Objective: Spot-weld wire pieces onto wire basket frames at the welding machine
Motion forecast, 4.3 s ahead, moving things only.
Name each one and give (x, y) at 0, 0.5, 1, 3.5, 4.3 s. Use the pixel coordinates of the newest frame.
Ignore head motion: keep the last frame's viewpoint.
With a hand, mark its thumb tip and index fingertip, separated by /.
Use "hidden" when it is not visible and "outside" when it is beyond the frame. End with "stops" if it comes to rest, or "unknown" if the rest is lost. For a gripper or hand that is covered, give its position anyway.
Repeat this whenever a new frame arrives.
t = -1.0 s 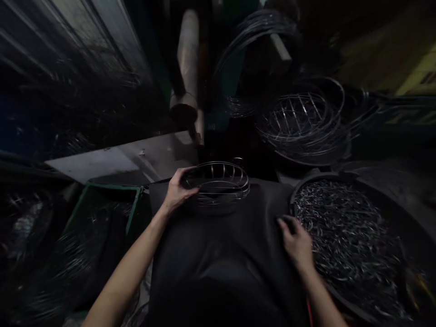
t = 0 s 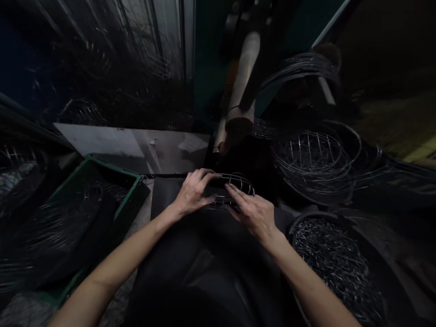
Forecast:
round wire basket frame: (228, 191) (228, 188) (229, 178) (218, 195) (224, 192)
short bent wire piece: (228, 185) (226, 183) (226, 175) hidden hidden
short bent wire piece: hidden hidden hidden (288, 226) (223, 188)
left hand: (213, 196)/(220, 177) (213, 192)/(217, 174) (214, 186)/(216, 170) (195, 195)/(206, 176) (205, 194)/(221, 175)
right hand: (226, 200)/(226, 184) (234, 196)/(219, 189) (232, 192)/(218, 184) (285, 232)/(282, 225) (229, 199)/(219, 190)

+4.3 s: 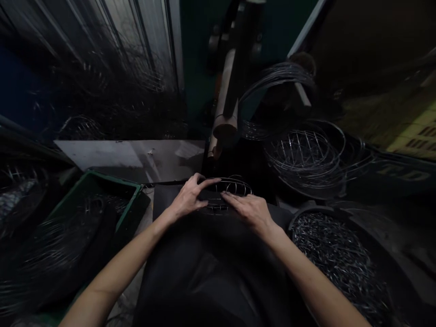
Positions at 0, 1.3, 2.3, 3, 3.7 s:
round wire basket frame: (224, 195) (227, 185) (231, 188) (232, 185) (233, 180)
short bent wire piece: (223, 192) (238, 204) (235, 188) (231, 183) (231, 177)
left hand: (206, 199)/(220, 178) (211, 196)/(221, 175) (213, 198)/(226, 178) (212, 196)/(217, 175) (212, 192)/(214, 170)
right hand: (230, 202)/(220, 194) (247, 207)/(245, 205) (235, 192)/(237, 192) (232, 189)/(233, 189) (232, 184)/(232, 184)

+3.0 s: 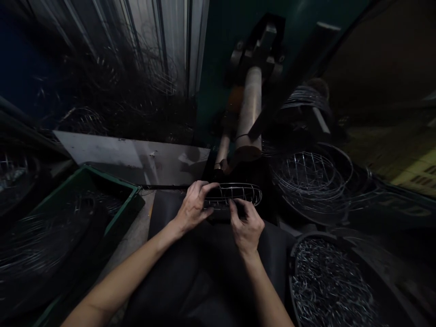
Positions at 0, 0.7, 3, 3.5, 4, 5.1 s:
round wire basket frame: (232, 196) (233, 191) (209, 220) (224, 210) (228, 207) (230, 195)
short bent wire piece: hidden hidden hidden (235, 219) (226, 199) (231, 192)
left hand: (210, 205)/(218, 185) (210, 201)/(215, 179) (190, 217)/(198, 193) (205, 212)/(217, 191) (207, 209)/(218, 190) (211, 202)/(222, 183)

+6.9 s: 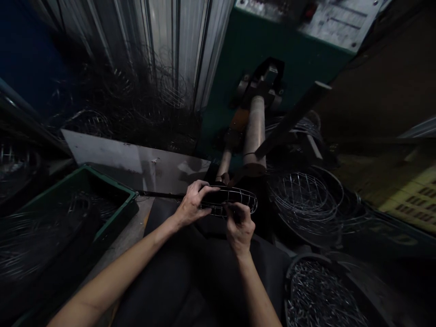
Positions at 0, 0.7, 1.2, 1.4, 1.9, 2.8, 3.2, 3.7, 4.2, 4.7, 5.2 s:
round wire basket frame: (228, 202) (228, 196) (215, 193) (221, 208) (223, 243) (209, 212) (219, 215) (223, 214) (225, 204) (226, 196) (211, 192)
short bent wire piece: hidden hidden hidden hidden hidden hidden (221, 206) (220, 207) (223, 200) (224, 192) (212, 190)
left hand: (208, 207)/(218, 189) (210, 201)/(219, 184) (198, 193)/(203, 175) (201, 206)/(207, 191) (208, 219)/(204, 203) (196, 209)/(204, 192) (204, 216)/(216, 199) (206, 217)/(213, 197) (207, 211)/(215, 191) (208, 200)/(217, 184) (197, 199)/(199, 177)
right hand: (226, 209)/(229, 207) (227, 203)/(230, 201) (265, 236)/(267, 226) (299, 282)/(300, 280) (304, 303)/(305, 303) (247, 245)/(246, 240) (218, 218)/(216, 207) (224, 219)/(216, 214) (227, 215)/(219, 208) (227, 205)/(220, 199) (222, 212)/(213, 201)

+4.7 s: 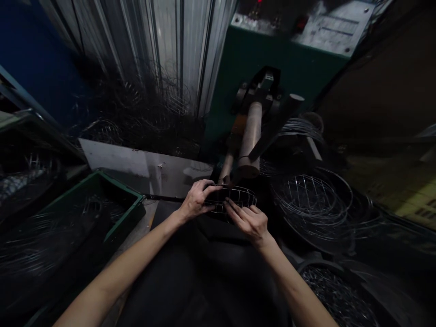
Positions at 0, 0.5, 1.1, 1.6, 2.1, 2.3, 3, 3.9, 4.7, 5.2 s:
round wire basket frame: (230, 200) (216, 195) (208, 216) (220, 223) (222, 221) (225, 220) (227, 217) (228, 209) (220, 206) (224, 207)
short bent wire piece: (228, 195) (216, 193) hidden hidden hidden hidden hidden hidden hidden hidden
short bent wire piece: hidden hidden hidden (272, 255) (219, 216) (224, 215) hidden (227, 207) (216, 205) (220, 208)
left hand: (213, 204)/(221, 187) (202, 202)/(204, 180) (189, 213)/(188, 191) (203, 218)/(208, 200) (207, 221)/(216, 203) (210, 222)/(218, 203) (214, 220)/(220, 203) (212, 216)/(217, 199) (206, 214)/(212, 200) (208, 213)/(212, 198)
right hand: (232, 208)/(224, 202) (227, 215)/(218, 204) (293, 300)/(296, 302) (274, 271)/(272, 255) (219, 227)/(215, 215) (223, 226)/(220, 218) (228, 223)/(225, 218) (229, 221)/(228, 209) (220, 211)/(218, 210) (221, 212)/(220, 212)

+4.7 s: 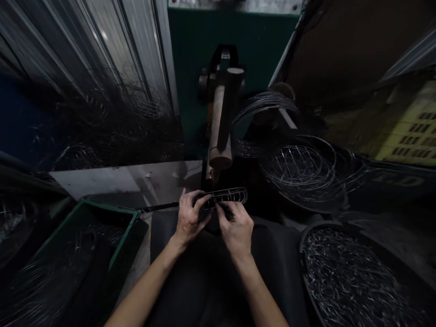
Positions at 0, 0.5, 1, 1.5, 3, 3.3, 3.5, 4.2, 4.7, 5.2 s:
round wire basket frame: (219, 199) (224, 199) (230, 196) (232, 194) (215, 191) (202, 189) (206, 195) (231, 219) (235, 210) (232, 200)
short bent wire piece: (215, 199) (220, 201) (224, 195) (227, 194) hidden hidden hidden hidden hidden hidden
short bent wire piece: hidden hidden hidden hidden hidden hidden hidden (233, 216) (231, 204) (229, 195)
left hand: (209, 211)/(210, 195) (210, 209)/(209, 194) (216, 207)/(214, 191) (218, 206)/(215, 190) (199, 200)/(195, 180) (190, 200)/(186, 179) (187, 204)/(190, 186) (213, 221)/(221, 201) (216, 217)/(221, 194) (214, 211)/(220, 189)
right hand: (221, 204)/(219, 203) (221, 205)/(221, 205) (227, 203)/(227, 202) (228, 201)/(229, 200) (314, 246)/(313, 241) (316, 270)/(317, 270) (325, 277)/(324, 277) (239, 233)/(233, 217) (239, 215)/(226, 212) (237, 211)/(224, 207)

